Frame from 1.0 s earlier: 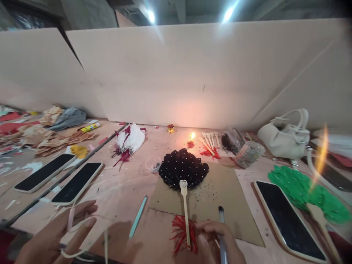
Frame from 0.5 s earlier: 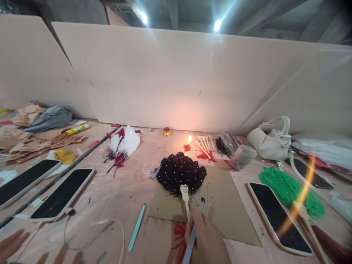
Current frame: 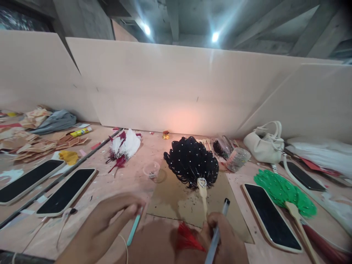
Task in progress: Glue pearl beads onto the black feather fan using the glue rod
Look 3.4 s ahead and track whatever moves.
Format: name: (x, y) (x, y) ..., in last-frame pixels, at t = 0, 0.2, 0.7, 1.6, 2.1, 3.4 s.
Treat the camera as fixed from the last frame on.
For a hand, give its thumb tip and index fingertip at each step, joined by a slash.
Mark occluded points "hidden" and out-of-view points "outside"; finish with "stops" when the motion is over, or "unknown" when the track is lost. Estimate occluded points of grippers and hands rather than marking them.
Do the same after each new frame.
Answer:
black feather fan with pearl beads and red tassel: (195, 170) (202, 167) (204, 163) (216, 161) (295, 177) (276, 181)
translucent glue rod with dark tip: (217, 232) (227, 241) (227, 242) (244, 250) (335, 232) (278, 211)
right hand: (207, 224)/(207, 231) (213, 228)/(211, 231) (215, 227)/(215, 234) (233, 232)/(235, 238) (314, 227)/(325, 234) (259, 204)/(274, 206)

